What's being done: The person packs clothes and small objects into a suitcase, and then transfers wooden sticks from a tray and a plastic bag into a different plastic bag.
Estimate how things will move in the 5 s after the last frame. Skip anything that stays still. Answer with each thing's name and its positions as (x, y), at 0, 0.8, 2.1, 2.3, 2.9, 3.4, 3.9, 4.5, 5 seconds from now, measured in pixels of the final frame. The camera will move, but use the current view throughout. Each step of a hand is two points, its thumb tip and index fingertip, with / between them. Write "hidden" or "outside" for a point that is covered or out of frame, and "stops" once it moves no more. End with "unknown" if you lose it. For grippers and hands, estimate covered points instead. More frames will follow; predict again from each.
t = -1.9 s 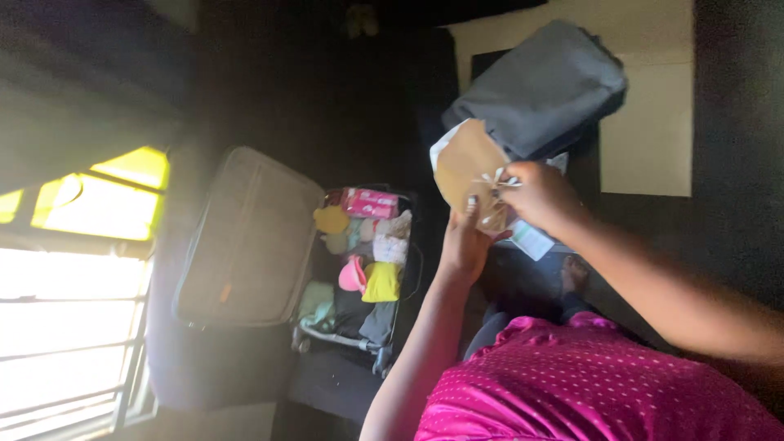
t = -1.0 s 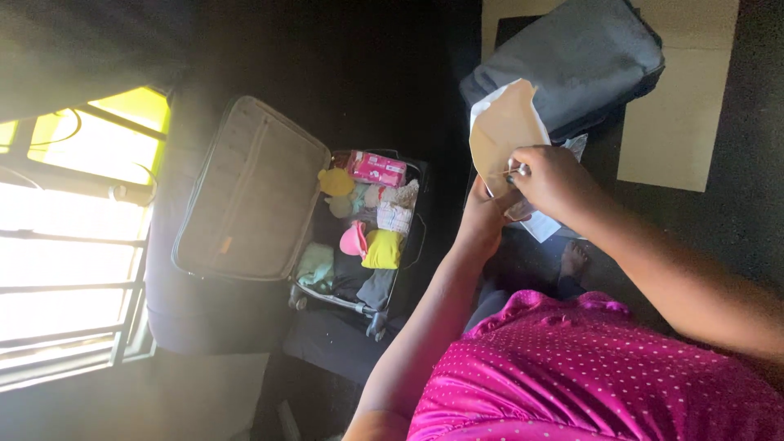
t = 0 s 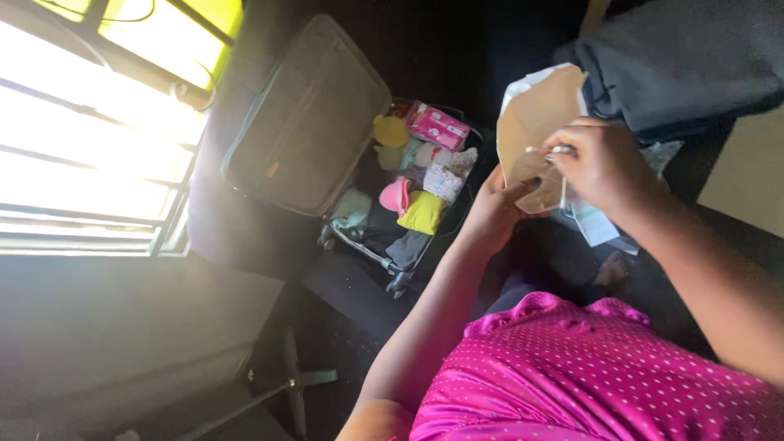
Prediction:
open cardboard box: (539, 135) (561, 139) (598, 137) (602, 135) (592, 135) (591, 117) (613, 127) (618, 117) (600, 132)
bunch of cotton swabs: (554, 151) (577, 173) (622, 153) (626, 163) (606, 169) hidden hidden (603, 162) (636, 148)
left hand: (535, 182)/(534, 158) (542, 178)/(554, 159) (584, 182)/(591, 156) (584, 182)/(593, 155) (578, 186)/(588, 156) (581, 190)/(579, 148) (600, 214)/(605, 154) (601, 197)/(606, 156) (588, 199)/(594, 144)
right hand: (554, 155)/(550, 149) (589, 173)/(575, 166) (628, 159)/(608, 146) (632, 166)/(612, 157) (617, 169)/(605, 161) (581, 174)/(578, 130) (594, 180)/(596, 132) (602, 179)/(595, 143) (641, 157)/(625, 136)

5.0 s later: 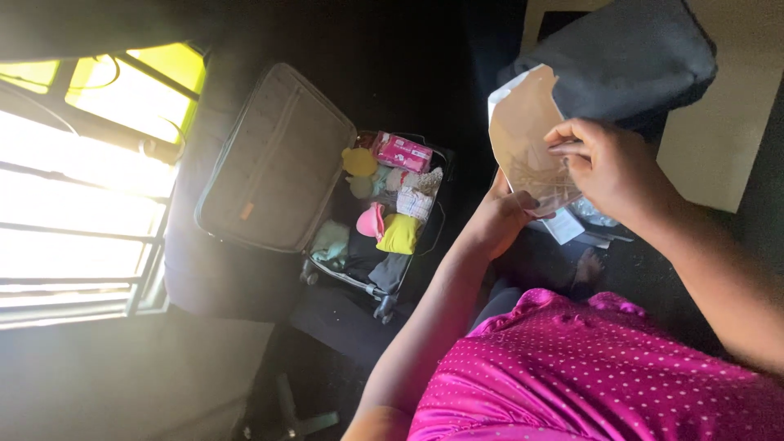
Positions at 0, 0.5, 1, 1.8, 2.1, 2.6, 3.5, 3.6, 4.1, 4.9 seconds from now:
open cardboard box: (533, 138) (549, 137) (558, 138) (562, 140) (570, 142) (569, 147) (577, 148) (576, 147) (582, 147) (594, 157)
bunch of cotton swabs: (562, 148) (538, 172) (550, 183) (552, 196) (552, 197) hidden hidden hidden hidden hidden
left hand: (534, 201)/(531, 149) (543, 202)/(545, 151) (543, 206)/(550, 151) (534, 198)/(543, 156) (537, 190)/(547, 160) (528, 187)/(540, 161) (534, 187)/(545, 175) (529, 179)/(545, 174) (525, 183)/(541, 172) (536, 194)/(549, 176)
right hand: (569, 156)/(551, 139) (552, 182)/(534, 145) (563, 168)/(540, 153) (567, 175)/(557, 164) (562, 184)/(551, 170) (572, 180)/(563, 170) (572, 186)/(560, 183) (569, 187)/(556, 184) (598, 181)/(581, 172) (599, 178)/(581, 169)

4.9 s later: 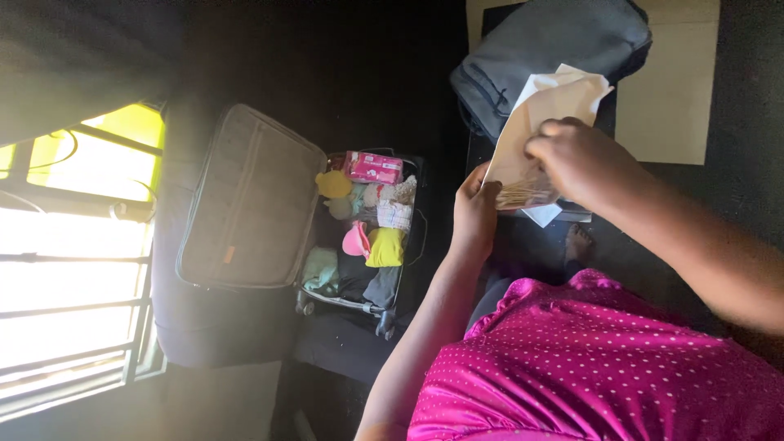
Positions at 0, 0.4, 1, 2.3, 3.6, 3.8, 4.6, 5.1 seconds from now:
open cardboard box: (545, 140) (559, 146) (549, 148) (540, 146) (548, 153) (547, 144) (536, 157) (497, 166)
left hand: (499, 185)/(508, 166) (514, 190)/(518, 164) (512, 198)/(522, 170) (484, 170)/(497, 159) (498, 179)/(504, 160) (495, 173)/(501, 157) (490, 178)/(502, 171) (488, 189)/(481, 178)
right hand: (551, 160)/(533, 154) (542, 182)/(536, 176) (548, 170)/(544, 169) (540, 193)/(536, 192) (528, 193)/(519, 186) (532, 205)/(527, 194) (523, 207)/(519, 204) (587, 168)/(583, 164)

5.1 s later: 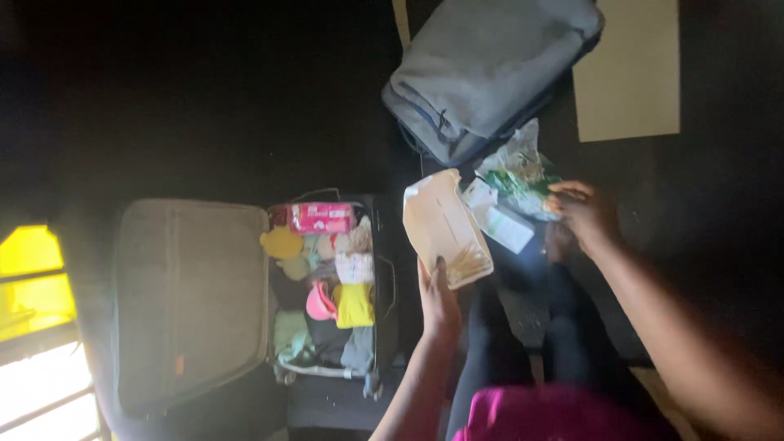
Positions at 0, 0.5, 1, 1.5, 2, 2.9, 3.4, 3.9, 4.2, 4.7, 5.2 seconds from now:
open cardboard box: (446, 230) (451, 198) (451, 204) (438, 209) (433, 215) (450, 99) (443, 97) stops
bunch of cotton swabs: hidden hidden (518, 191) (518, 191) (525, 185) (530, 185) (526, 184) (516, 174) (481, 172) (405, 195) (362, 191)
left hand: (439, 260)/(432, 240) (459, 219)/(445, 211) (454, 223)/(444, 216) (441, 228)/(433, 221) (436, 236)/(427, 228) (448, 131)/(437, 129) (523, 183)/(517, 161) (493, 180)/(488, 169) (461, 173)/(470, 161) (384, 190)/(388, 184) (354, 197)/(359, 194)
right hand: (554, 197)/(549, 191) (510, 202)/(517, 194) (510, 204)/(517, 195) (511, 199)/(517, 194) (523, 195)/(519, 190) (526, 194)/(522, 185) (526, 193)/(529, 189) (518, 168)/(511, 165) (487, 169)/(479, 168) (404, 185)/(402, 183) (356, 197)/(354, 192)

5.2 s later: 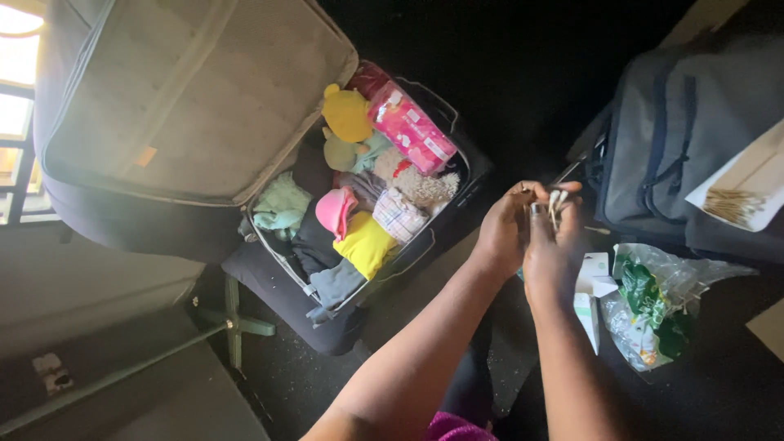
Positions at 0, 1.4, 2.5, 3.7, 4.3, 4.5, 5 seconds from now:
bunch of cotton swabs: (551, 208) (623, 249) (707, 292) outside stops
clear and green plastic bag: (655, 300) (655, 300) (655, 300) (655, 300) (659, 320) (664, 327) (667, 316)
left hand: (527, 197)/(538, 202) (605, 200)/(642, 225) (641, 249)/(694, 249) (668, 329)/(673, 320) (642, 324)/(639, 287) (645, 326)/(641, 286) (625, 324)/(633, 285)
right hand: (538, 209)/(542, 199) (602, 253)/(633, 223) (672, 285)/(677, 263) (724, 336)/(737, 333) (662, 312)/(665, 302) (666, 313)/(666, 306) (649, 307)/(666, 298)

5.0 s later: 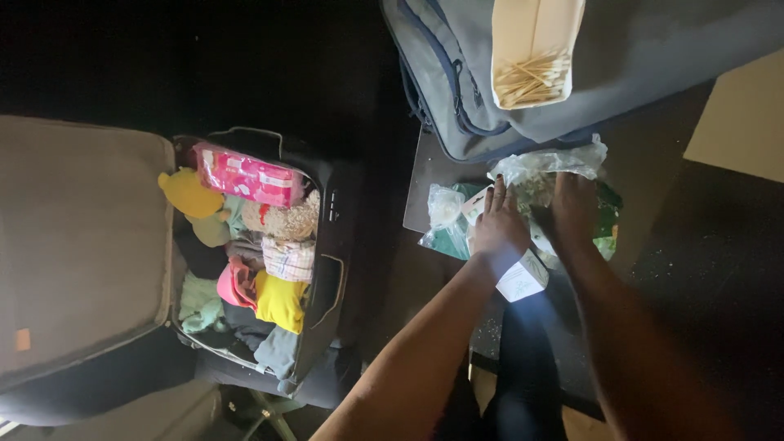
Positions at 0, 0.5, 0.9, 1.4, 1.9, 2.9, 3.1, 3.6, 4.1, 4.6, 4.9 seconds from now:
bunch of cotton swabs: hidden hidden (559, 189) (565, 185) (561, 193) (594, 203) (615, 210) (694, 191) (636, 237) (661, 280) (532, 428)
clear and green plastic bag: (549, 194) (547, 191) (546, 203) (545, 199) (542, 203) (549, 221) stops
left hand: (520, 222)/(509, 182) (517, 220)/(509, 183) (518, 220)/(505, 181) (520, 217)/(504, 178) (517, 219)/(501, 180) (533, 235)/(526, 194) (556, 259)/(567, 214) (598, 288)/(637, 256) (573, 279)/(579, 223) (511, 354)/(531, 341) outside/(514, 415)
right hand: (548, 189)/(558, 171) (541, 180)/(548, 191) (548, 193)/(566, 184) (555, 194)/(566, 195) (549, 198)/(563, 200) (576, 216)/(580, 211) (595, 226)/(598, 207) (638, 204)/(640, 192) (620, 219)/(626, 208) (645, 281)/(632, 266) outside/(508, 409)

